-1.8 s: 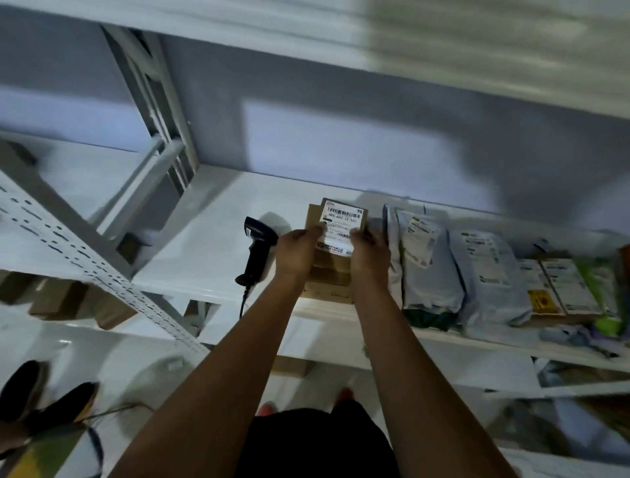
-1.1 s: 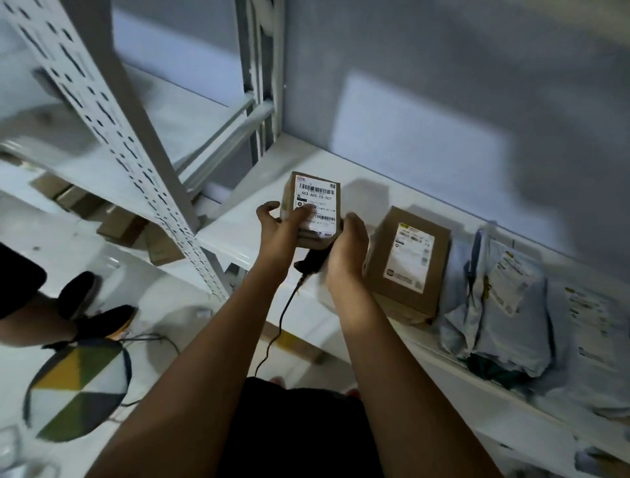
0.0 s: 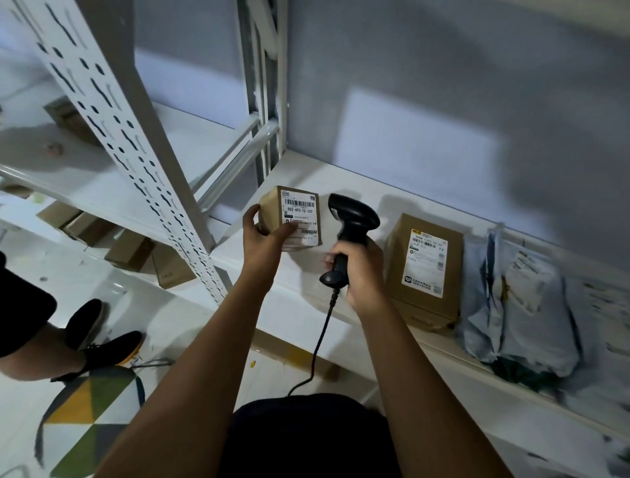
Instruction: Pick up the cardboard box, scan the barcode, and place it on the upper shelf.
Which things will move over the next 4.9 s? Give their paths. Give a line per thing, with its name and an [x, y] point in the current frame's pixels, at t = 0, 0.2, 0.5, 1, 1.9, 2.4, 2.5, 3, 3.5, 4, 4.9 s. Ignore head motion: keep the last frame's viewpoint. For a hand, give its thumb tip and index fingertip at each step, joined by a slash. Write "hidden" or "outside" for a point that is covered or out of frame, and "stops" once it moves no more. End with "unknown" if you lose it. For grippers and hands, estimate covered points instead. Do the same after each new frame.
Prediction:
small cardboard box with white label: [291, 217] [298, 220] [296, 226] [284, 228] [284, 229] [288, 230] [286, 230] [282, 229] [310, 211] [406, 221] hidden
black corded barcode scanner: [348, 237] [356, 242] [348, 259] [352, 269] [355, 268] [353, 268] [352, 267] [323, 239] [325, 264] stops
left hand: [296, 226]/[265, 206] [297, 228]/[268, 206] [299, 235]/[282, 223] [290, 242]/[265, 224] [289, 243]/[265, 225] [294, 242]/[275, 232] [293, 240]/[277, 233] [284, 234]/[274, 234] [301, 219]/[303, 214] [384, 239]/[389, 218] unknown
right hand: [329, 253]/[333, 246] [340, 246]/[339, 239] [335, 256]/[333, 262] [338, 264]/[338, 272] [341, 266]/[342, 275] [341, 272]/[341, 272] [335, 274]/[340, 268] [321, 256]/[323, 246] [339, 211]/[324, 212] [458, 242]/[440, 221] unknown

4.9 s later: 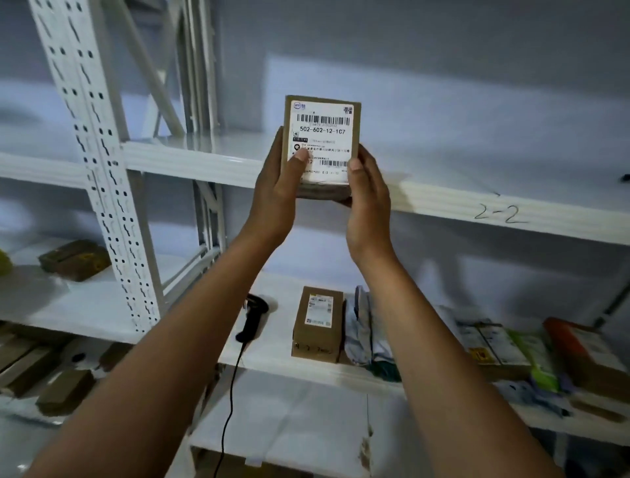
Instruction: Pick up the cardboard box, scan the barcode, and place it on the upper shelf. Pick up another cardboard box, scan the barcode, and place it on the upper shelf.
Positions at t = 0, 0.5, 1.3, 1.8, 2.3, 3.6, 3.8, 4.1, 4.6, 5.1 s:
small cardboard box with white label: [321, 146] [326, 122] [323, 143] stops
larger cardboard box with handwritten numbers: [319, 323] [319, 323] [319, 323] [319, 323] [319, 323] [235, 284] [213, 291] [213, 299] [253, 307] [283, 335]
black corded barcode scanner: [252, 318] [252, 318] [252, 318] [252, 318] [252, 318] [252, 318] [250, 303] [255, 307] [292, 313] [332, 350]
left hand: [301, 152]/[306, 136] [320, 96]/[326, 115] [314, 101]/[311, 139] [294, 95]/[296, 138] [317, 232]/[288, 206] [236, 299]/[207, 307] [216, 306]/[186, 314] [212, 315]/[181, 323] [248, 322]/[215, 324] [277, 365]/[251, 356]
right hand: [350, 161]/[343, 144] [335, 104]/[336, 110] [347, 108]/[337, 144] [376, 110]/[354, 130] [323, 235]/[332, 212] [271, 294]/[266, 296] [253, 312]/[262, 316] [254, 323]/[263, 323] [282, 334]/[288, 325] [318, 356]/[320, 356]

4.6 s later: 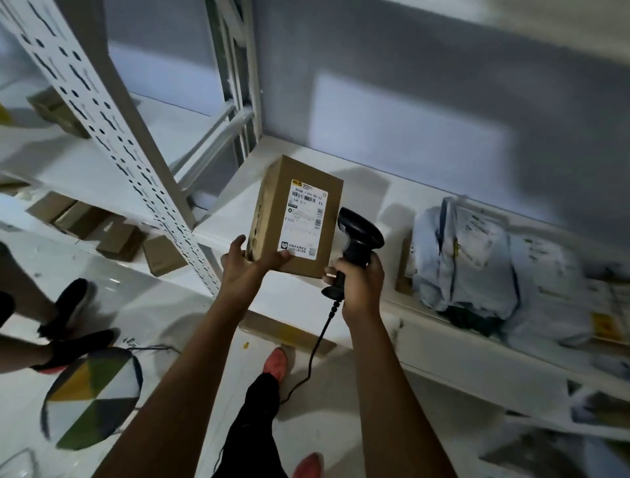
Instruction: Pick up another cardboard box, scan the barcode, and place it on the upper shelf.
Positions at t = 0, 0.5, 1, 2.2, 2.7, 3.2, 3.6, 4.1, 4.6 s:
larger cardboard box with handwritten numbers: [296, 217] [344, 290] [346, 301] [252, 254] [241, 250] [239, 250] [250, 243] [256, 237] [248, 221]
black corded barcode scanner: [354, 250] [454, 408] outside [323, 394] [336, 375] [346, 367] [351, 352] [350, 321] [312, 259]
left hand: [289, 252]/[246, 234] [327, 330]/[291, 296] [328, 345]/[290, 311] [247, 303]/[208, 267] [240, 293]/[204, 268] [235, 292]/[199, 267] [246, 285]/[212, 267] [250, 275]/[217, 259] [242, 259]/[215, 239]
right hand: [334, 267]/[344, 256] [389, 331]/[390, 329] [395, 358]/[396, 371] [310, 302]/[309, 308] [319, 298]/[318, 302] [326, 301]/[325, 303] [330, 297]/[328, 301] [333, 284]/[330, 289] [313, 245]/[311, 245]

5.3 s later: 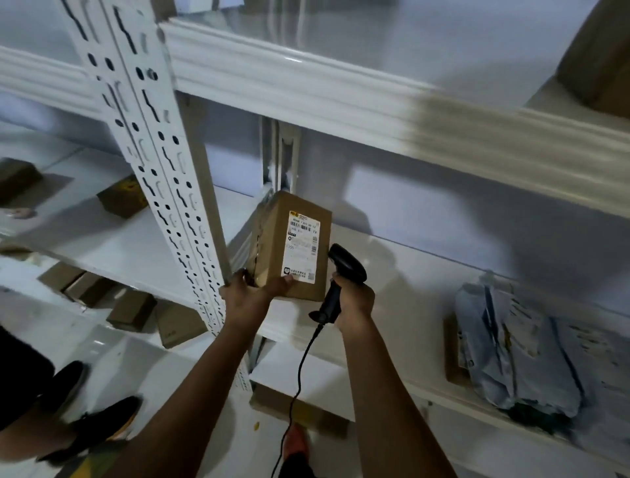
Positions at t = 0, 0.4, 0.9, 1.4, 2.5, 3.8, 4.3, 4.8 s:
small cardboard box with white label: [600, 59] [600, 59] [600, 59] [600, 59] [600, 59] [622, 63] outside outside
larger cardboard box with handwritten numbers: [292, 246] [300, 236] [305, 241] [360, 267] outside outside outside outside
black corded barcode scanner: [341, 281] [334, 280] [332, 296] hidden [342, 292] stops
left hand: [293, 277]/[260, 272] [301, 257]/[274, 256] [304, 262]/[276, 260] [337, 314]/[334, 292] unknown
right hand: [328, 276]/[332, 281] [342, 280]/[339, 283] [350, 275]/[347, 282] [390, 318]/[398, 281] unknown

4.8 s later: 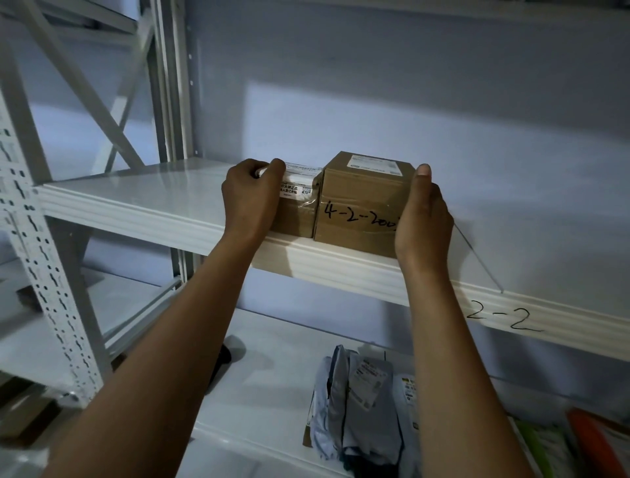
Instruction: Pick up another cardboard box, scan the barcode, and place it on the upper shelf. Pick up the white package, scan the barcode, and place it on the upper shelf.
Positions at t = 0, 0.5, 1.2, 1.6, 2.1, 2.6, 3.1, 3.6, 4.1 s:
small cardboard box with white label: [294, 200] [292, 201] [290, 202] [290, 201] [284, 212] [284, 212] [284, 212] hidden hidden
black corded barcode scanner: [220, 362] [220, 362] [220, 362] [220, 362] [220, 362] [220, 362] [220, 362] [208, 361] [237, 363]
left hand: [274, 163]/[278, 181] [268, 160]/[258, 195] [268, 158]/[268, 187] [262, 154]/[261, 170] [271, 191]/[228, 177] [290, 361]/[266, 339] [209, 386]/[207, 384] [197, 391]/[191, 380] [207, 394]/[212, 391]
right hand: [433, 168]/[404, 186] [433, 171]/[406, 197] [430, 170]/[407, 203] [437, 175]/[467, 172] [381, 226]/[446, 215] [335, 356]/[373, 329] [231, 390]/[231, 404] [200, 385]/[200, 395] [218, 368]/[222, 370]

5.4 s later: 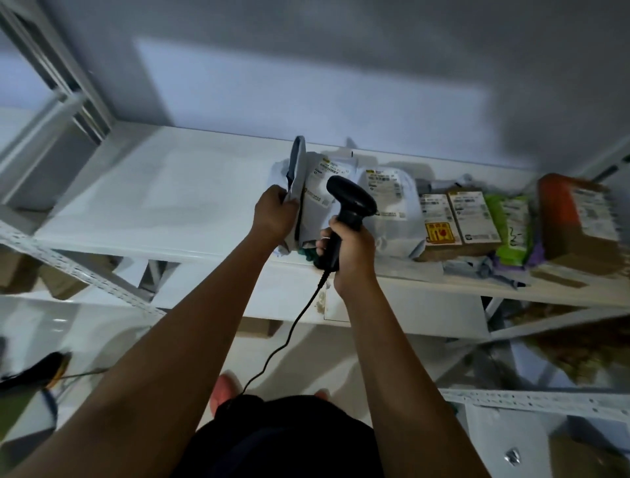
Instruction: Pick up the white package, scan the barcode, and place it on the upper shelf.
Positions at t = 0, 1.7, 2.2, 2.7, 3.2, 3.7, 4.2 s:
black corded barcode scanner: [344, 219] [160, 186] [177, 185] [193, 185] [209, 201] [159, 191] [120, 194]
white plastic mailer package: [289, 192] [96, 136] [103, 137] [109, 137] [148, 157] [96, 160] [82, 167]
left hand: [292, 200]/[288, 206] [53, 110]/[74, 106] unknown
right hand: [328, 227]/[331, 228] [130, 196]/[111, 185] unknown

